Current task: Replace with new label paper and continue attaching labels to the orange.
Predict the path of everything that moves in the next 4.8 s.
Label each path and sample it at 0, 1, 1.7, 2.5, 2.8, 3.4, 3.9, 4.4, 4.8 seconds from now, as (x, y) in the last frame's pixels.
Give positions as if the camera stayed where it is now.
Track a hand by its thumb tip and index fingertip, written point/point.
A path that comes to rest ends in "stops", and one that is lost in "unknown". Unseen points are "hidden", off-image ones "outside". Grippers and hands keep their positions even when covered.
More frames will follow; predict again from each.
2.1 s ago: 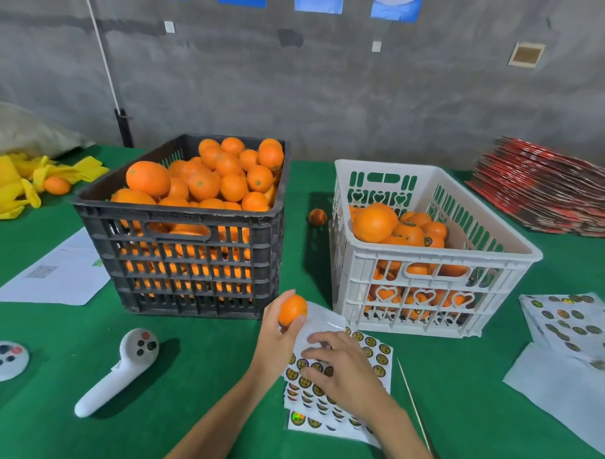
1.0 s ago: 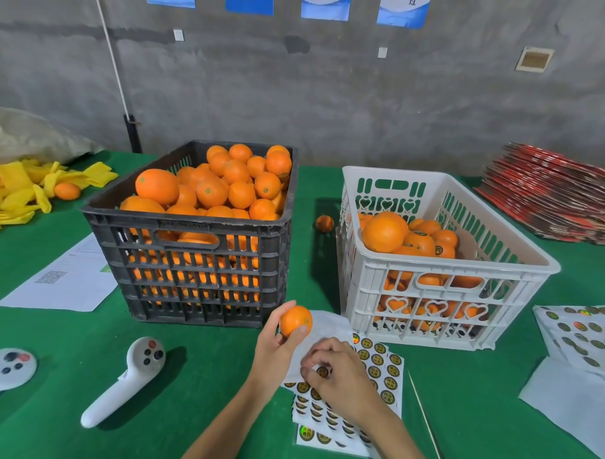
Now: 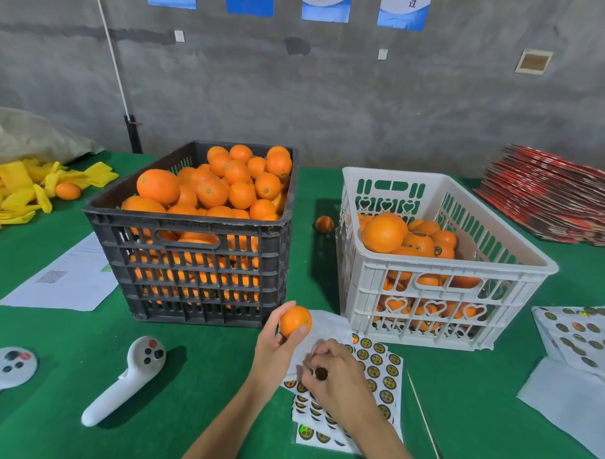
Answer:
orange: (296, 322) (297, 322) (297, 322) (297, 323) (296, 319) (304, 313) (359, 194) (359, 200) (359, 204)
orange: (213, 192) (213, 192) (213, 192) (213, 192) (213, 192) (213, 192) (213, 192) (229, 184) (243, 178)
round sticker: hidden (307, 374) (309, 371) (309, 359) (334, 321) (310, 296) (375, 166) hidden hidden
left hand: (307, 327)/(296, 305) (307, 326)/(298, 304) (306, 327)/(297, 305) (307, 327)/(298, 304) (306, 319)/(296, 298) (300, 304)/(305, 287) (312, 172)/(316, 170) (224, 196)/(220, 181) (261, 182)/(244, 162)
right hand: (300, 365)/(304, 366) (293, 372)/(304, 353) (303, 365)/(303, 358) (317, 348)/(308, 359) (343, 317)/(338, 333) (309, 327)/(315, 295) (359, 205)/(367, 168) (346, 211)/(344, 196) (328, 229)/(323, 214)

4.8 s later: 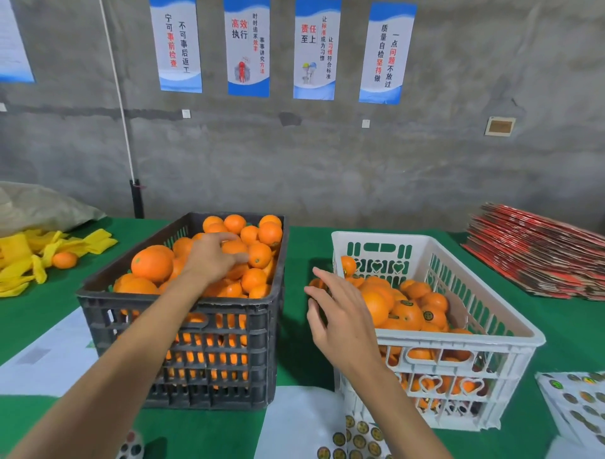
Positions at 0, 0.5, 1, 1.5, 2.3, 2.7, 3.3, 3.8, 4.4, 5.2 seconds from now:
orange: (233, 254) (303, 355) (290, 408) (288, 409) (289, 409) (302, 399) (356, 268) (355, 277) stops
orange: hidden hidden hidden hidden hidden hidden hidden hidden (274, 288) (294, 415)
white sheet of round labels: (318, 433) (318, 433) (318, 433) outside (323, 457) (319, 448) stops
left hand: (250, 256)/(235, 237) (317, 367)/(300, 327) (295, 406)/(291, 393) (294, 409)/(287, 391) (295, 412)/(283, 390) (309, 403)/(296, 376) (283, 254)/(286, 254) (215, 291)/(211, 282) (287, 299)/(261, 261) (298, 406)/(289, 397)
right hand: (314, 304)/(309, 288) (309, 382)/(324, 336) outside/(302, 450) outside/(300, 458) outside (322, 388)/(320, 386) (346, 290)/(371, 255) (360, 296)/(367, 273) (331, 350)/(328, 325) outside/(314, 440)

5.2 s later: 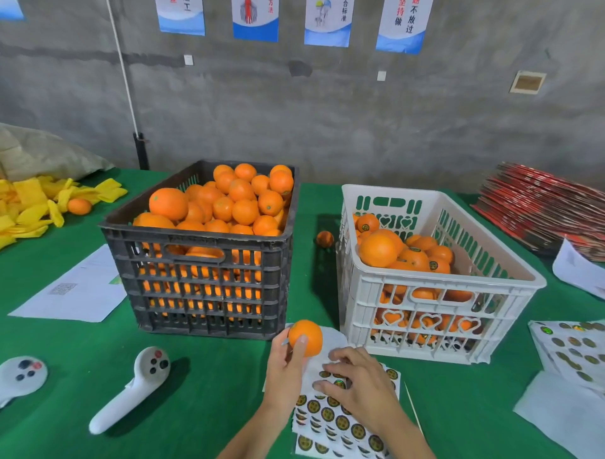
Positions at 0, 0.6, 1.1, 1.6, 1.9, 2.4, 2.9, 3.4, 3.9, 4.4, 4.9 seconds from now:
orange: (305, 338) (304, 338) (313, 296) (365, 201) (359, 202) (303, 213) (303, 213) hidden hidden hidden hidden
orange: (168, 204) (168, 204) (168, 204) (168, 204) (167, 198) (245, 197) (324, 301) (307, 340) stops
left hand: (308, 335)/(299, 328) (305, 338)/(295, 328) (311, 302)/(303, 285) (286, 194)/(275, 181) (204, 212)/(176, 191) (264, 210)/(245, 174) (338, 318)/(331, 281) (322, 346)/(304, 319) stops
right hand: (314, 384)/(321, 364) (324, 369)/(325, 378) (327, 292)/(325, 284) (357, 227)/(378, 195) (383, 235)/(379, 223) (332, 256)/(327, 248) (334, 334)/(330, 328) (316, 402)/(320, 371) (311, 389)/(313, 377) (314, 385)/(313, 375) (316, 382)/(313, 374)

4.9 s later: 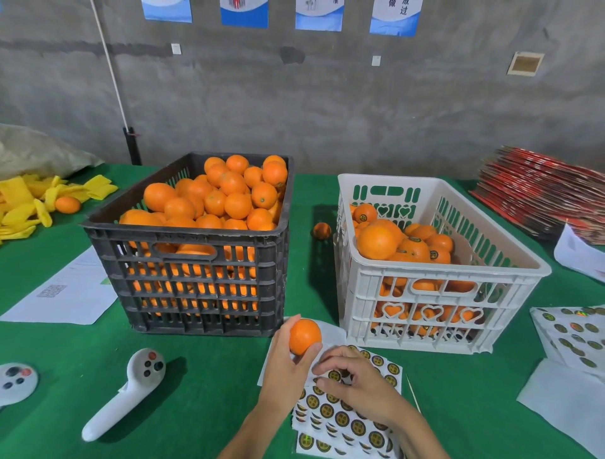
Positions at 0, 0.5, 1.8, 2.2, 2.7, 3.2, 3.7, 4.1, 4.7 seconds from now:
orange: (304, 337) (305, 337) (366, 211) (384, 211) (404, 221) stops
orange: hidden hidden hidden hidden hidden (245, 189) (327, 312) (311, 338) (314, 342)
left hand: (319, 344)/(301, 316) (319, 344)/(303, 317) (338, 208)/(322, 189) (248, 203)/(236, 204) (188, 223)/(181, 215) (260, 196)/(237, 170) (341, 322)/(324, 291) (319, 337)/(315, 330) (324, 345)/(313, 328)
right hand: (315, 380)/(312, 371) (316, 377)/(313, 375) (368, 227)/(391, 195) (377, 211)/(376, 204) (334, 231)/(332, 222) (332, 250)/(329, 240) (346, 343)/(336, 335) (325, 389)/(331, 363) (333, 365)/(331, 369)

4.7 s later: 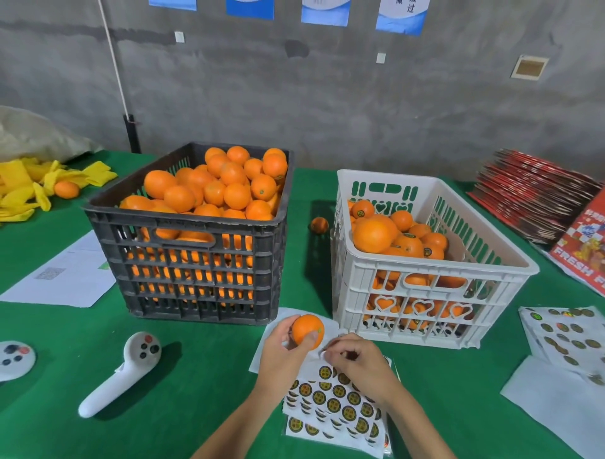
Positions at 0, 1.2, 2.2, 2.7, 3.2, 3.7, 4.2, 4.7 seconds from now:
orange: (307, 331) (388, 195) hidden hidden hidden hidden hidden hidden
orange: hidden hidden (261, 199) (307, 320) (292, 331) (304, 312) (320, 237) (386, 191)
white sheet of round labels: (320, 356) (307, 353) (307, 353) (307, 353) (313, 360) stops
left hand: (317, 334)/(307, 318) (262, 191)/(259, 189) (276, 206)/(268, 181) (320, 322)/(311, 299) (285, 319)/(288, 314) (302, 300)/(302, 292) (313, 219)/(315, 213) (312, 191)/(317, 186)
right hand: (325, 354)/(322, 358) (380, 213)/(398, 182) (324, 263)/(322, 254) (334, 339)/(330, 333) (324, 353)/(324, 347) (327, 304)/(325, 300) (312, 263)/(332, 225) (382, 208)/(393, 180)

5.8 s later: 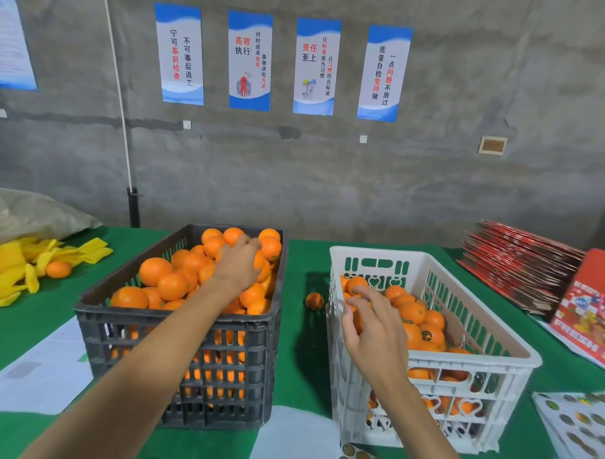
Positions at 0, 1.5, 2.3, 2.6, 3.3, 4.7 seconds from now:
orange: (253, 259) (305, 442) (305, 442) (305, 440) (346, 293) hidden
white sheet of round labels: (307, 438) (307, 438) outside outside stops
left hand: (257, 268)/(258, 244) (311, 447)/(300, 419) (314, 451)/(300, 419) (313, 446)/(297, 413) (328, 294)/(326, 276) (309, 377)/(304, 346)
right hand: (351, 310)/(349, 304) outside outside (344, 439)/(343, 438) (338, 316)/(360, 279) (324, 384)/(325, 356)

